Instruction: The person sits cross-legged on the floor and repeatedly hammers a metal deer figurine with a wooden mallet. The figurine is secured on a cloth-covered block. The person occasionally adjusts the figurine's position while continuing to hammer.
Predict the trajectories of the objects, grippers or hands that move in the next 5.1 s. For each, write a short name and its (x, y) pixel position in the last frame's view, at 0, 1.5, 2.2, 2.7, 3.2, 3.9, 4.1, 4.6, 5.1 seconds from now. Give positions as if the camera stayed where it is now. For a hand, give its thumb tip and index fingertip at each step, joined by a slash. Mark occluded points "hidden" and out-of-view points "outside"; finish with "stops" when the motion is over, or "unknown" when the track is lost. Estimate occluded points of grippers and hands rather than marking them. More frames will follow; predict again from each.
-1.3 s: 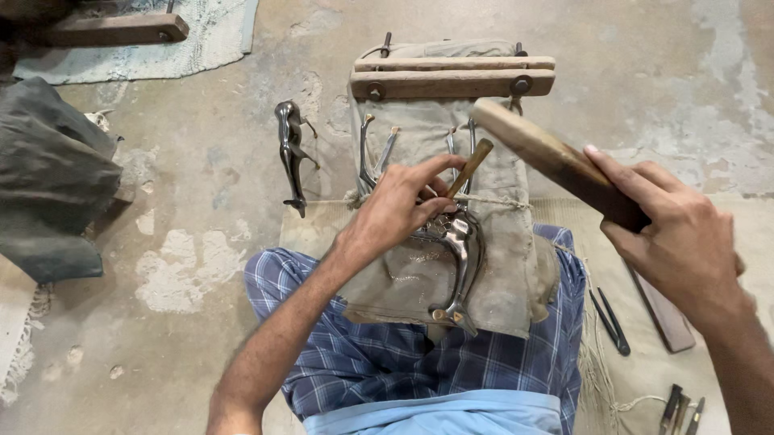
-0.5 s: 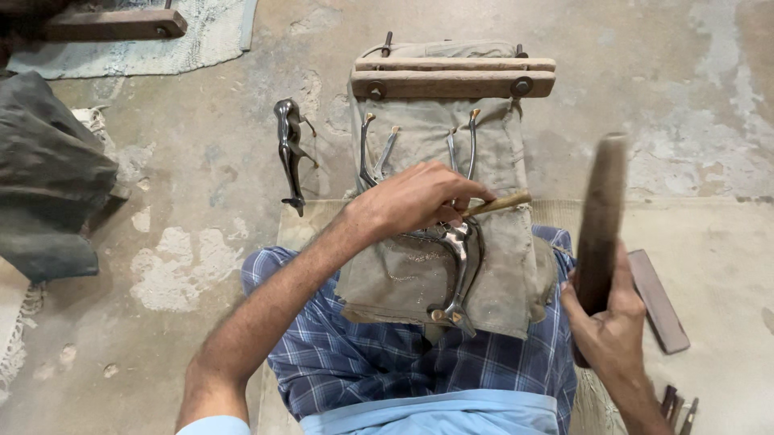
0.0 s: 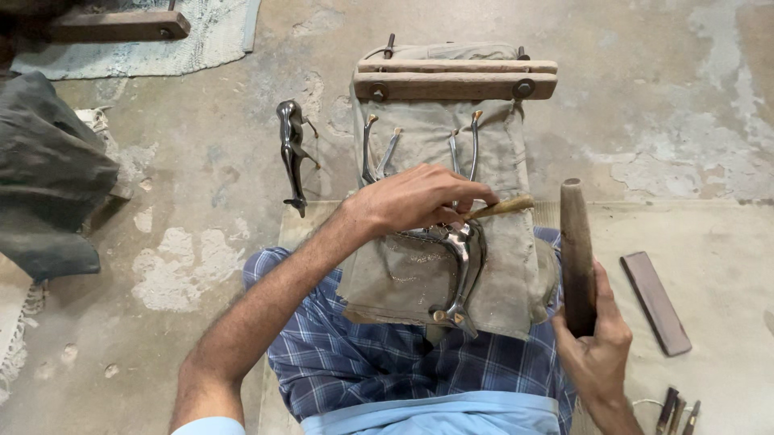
wooden mallet stick: (578, 268) (599, 268) (593, 196) (582, 208) (562, 151) (579, 137) (578, 135) (562, 122) (585, 140)
small brass-colored chisel: (498, 209) (498, 210) (481, 180) (465, 174) (420, 174) (434, 165) (428, 165) (432, 165) (461, 161)
left hand: (460, 229)/(493, 202) (461, 216)/(495, 197) (455, 209)/(475, 175) (450, 203)/(465, 175) (436, 198)/(419, 166) (439, 195)/(431, 159) (439, 195)/(425, 155) (442, 195)/(427, 159) (452, 196)/(456, 158)
right hand: (558, 309)/(599, 261) (560, 298)/(599, 257) (593, 242)/(613, 176) (598, 249)/(597, 186) (593, 182)/(574, 118) (612, 167)/(574, 111) (610, 159)/(571, 102) (596, 142)/(552, 95) (617, 168)/(591, 110)

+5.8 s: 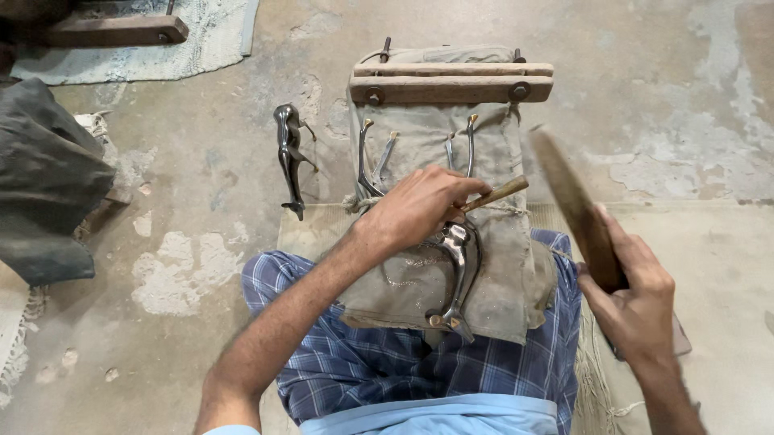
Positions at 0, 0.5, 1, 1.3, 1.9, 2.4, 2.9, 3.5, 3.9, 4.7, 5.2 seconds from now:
wooden mallet stick: (587, 232) (601, 273) (558, 284) (603, 255) (580, 231) (622, 168) (567, 129) (569, 141) (567, 127) (589, 160) (582, 220)
small brass-colored chisel: (495, 196) (499, 216) (496, 199) (496, 197) (483, 181) (441, 166) (435, 169) (427, 172) (431, 170) (459, 180) (477, 202)
left hand: (463, 211)/(488, 187) (467, 216)/(495, 203) (460, 211)/(490, 191) (457, 214)/(488, 190) (454, 206)/(474, 180) (445, 197)/(437, 158) (442, 201)/(432, 167) (442, 197)/(426, 168) (441, 194)/(429, 163) (439, 211)/(462, 168) (441, 221)/(477, 193)
right hand: (582, 273)/(606, 211) (568, 301)/(623, 256) (555, 324)/(570, 258) (574, 292)/(618, 237) (579, 274)/(594, 208) (533, 239)/(541, 203) (593, 166)/(567, 98) (599, 167)/(555, 115) (599, 165)/(568, 100) (558, 233)/(579, 180) (577, 253)/(600, 196)

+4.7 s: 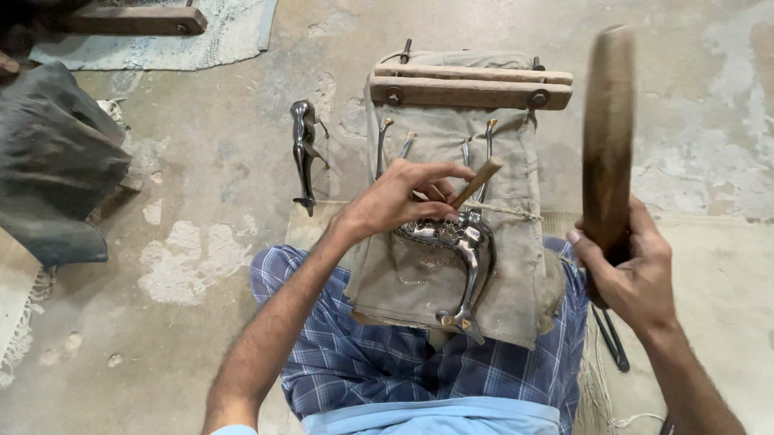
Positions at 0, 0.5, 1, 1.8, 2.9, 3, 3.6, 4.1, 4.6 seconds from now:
wooden mallet stick: (607, 169) (596, 229) (610, 234) (599, 155) (570, 106) (576, 139) (610, 176) (591, 103) (582, 103)
small brass-colored chisel: (475, 184) (491, 206) (498, 212) (463, 176) (430, 173) (433, 171) (440, 162) (439, 161) (447, 162)
left hand: (453, 214)/(478, 172) (454, 224)/(493, 198) (460, 229)/(496, 200) (449, 210)/(460, 168) (442, 203)/(430, 168) (444, 203)/(432, 166) (446, 196)/(438, 156) (447, 195)/(436, 159) (448, 197)/(445, 157)
right hand: (572, 241)/(596, 189) (589, 262)/(616, 206) (596, 259)/(623, 210) (609, 204)/(607, 133) (596, 151)/(564, 91) (606, 164)/(567, 112) (624, 209)/(600, 153) (604, 147)/(586, 77) (597, 149)/(575, 80)

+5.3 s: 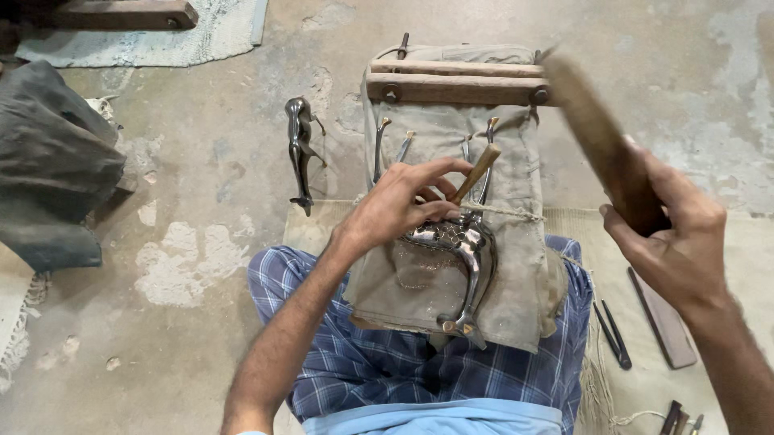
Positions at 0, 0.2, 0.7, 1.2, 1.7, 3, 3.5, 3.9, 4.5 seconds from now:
wooden mallet stick: (611, 160) (600, 203) (625, 214) (597, 229) (614, 194) (601, 177) (602, 113) (586, 137) (577, 112)
small brass-colored chisel: (475, 175) (483, 181) (493, 198) (494, 209) (486, 185) (457, 169) (445, 164) (446, 165) (437, 166)
left hand: (457, 212)/(475, 168) (458, 214)/(483, 173) (453, 217)/(489, 191) (457, 228)/(490, 198) (455, 213)/(485, 180) (453, 205)/(455, 163) (449, 202)/(443, 159) (451, 203)/(444, 162) (449, 198)/(434, 163)
right hand: (605, 218)/(612, 155) (612, 244)/(613, 178) (602, 252)/(637, 200) (592, 247)/(625, 202) (605, 223)/(632, 169) (615, 210)/(597, 147) (611, 162)/(604, 89) (622, 168)/(583, 115) (608, 146)/(575, 84)

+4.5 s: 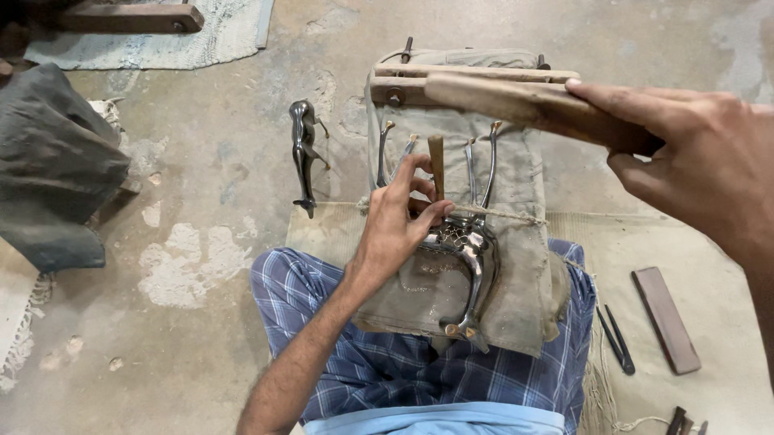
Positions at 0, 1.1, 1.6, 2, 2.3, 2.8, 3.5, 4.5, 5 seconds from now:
wooden mallet stick: (580, 118) (619, 151) (592, 247) (624, 259) (610, 252) (604, 247) (631, 271) (661, 171) (625, 147)
small brass-colored chisel: (438, 170) (478, 174) (506, 203) (508, 220) (509, 211) (500, 190) (452, 171) (492, 182) (477, 174)
left hand: (450, 203)/(436, 167) (464, 209)/(473, 169) (464, 219)/(504, 193) (470, 232)/(506, 207) (469, 226)/(503, 200) (475, 222)/(495, 185) (465, 208)/(453, 165) (476, 215)/(491, 172) (473, 207)/(474, 167)
right hand: (612, 153)/(579, 90) (619, 206)/(622, 140) (595, 275)/(600, 220) (598, 275)/(638, 240) (583, 278)/(627, 238) (594, 274)/(621, 214) (568, 294)/(586, 274) (651, 223)/(672, 154) (642, 192)/(631, 116)

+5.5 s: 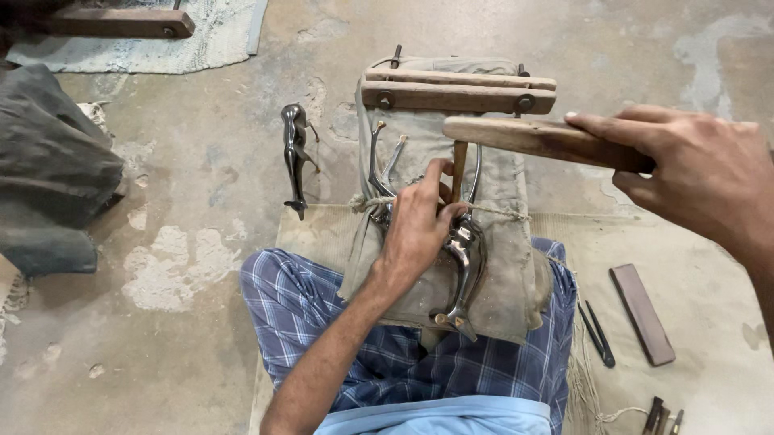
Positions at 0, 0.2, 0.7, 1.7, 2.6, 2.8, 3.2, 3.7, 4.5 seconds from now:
wooden mallet stick: (587, 147) (592, 139) (606, 186) (626, 148) (615, 188) (617, 209) (615, 251) (601, 273) (657, 163)
small brass-colored chisel: (458, 173) (457, 172) (470, 174) (474, 179) (486, 191) (496, 203) (505, 230) (511, 251) (486, 194)
left hand: (464, 203)/(452, 167) (466, 203)/(456, 167) (472, 209)/(469, 164) (474, 213)/(471, 168) (472, 219)/(489, 178) (476, 229)/(495, 188) (465, 230)/(515, 216) (461, 232)/(515, 234) (471, 228)/(485, 181)
right hand: (619, 175)/(594, 111) (618, 169)/(600, 103) (625, 212)/(593, 162) (647, 196)/(638, 108) (641, 235)/(635, 162) (633, 244)/(634, 183) (630, 262)/(663, 232) (611, 271)/(621, 247) (624, 236)/(664, 185)

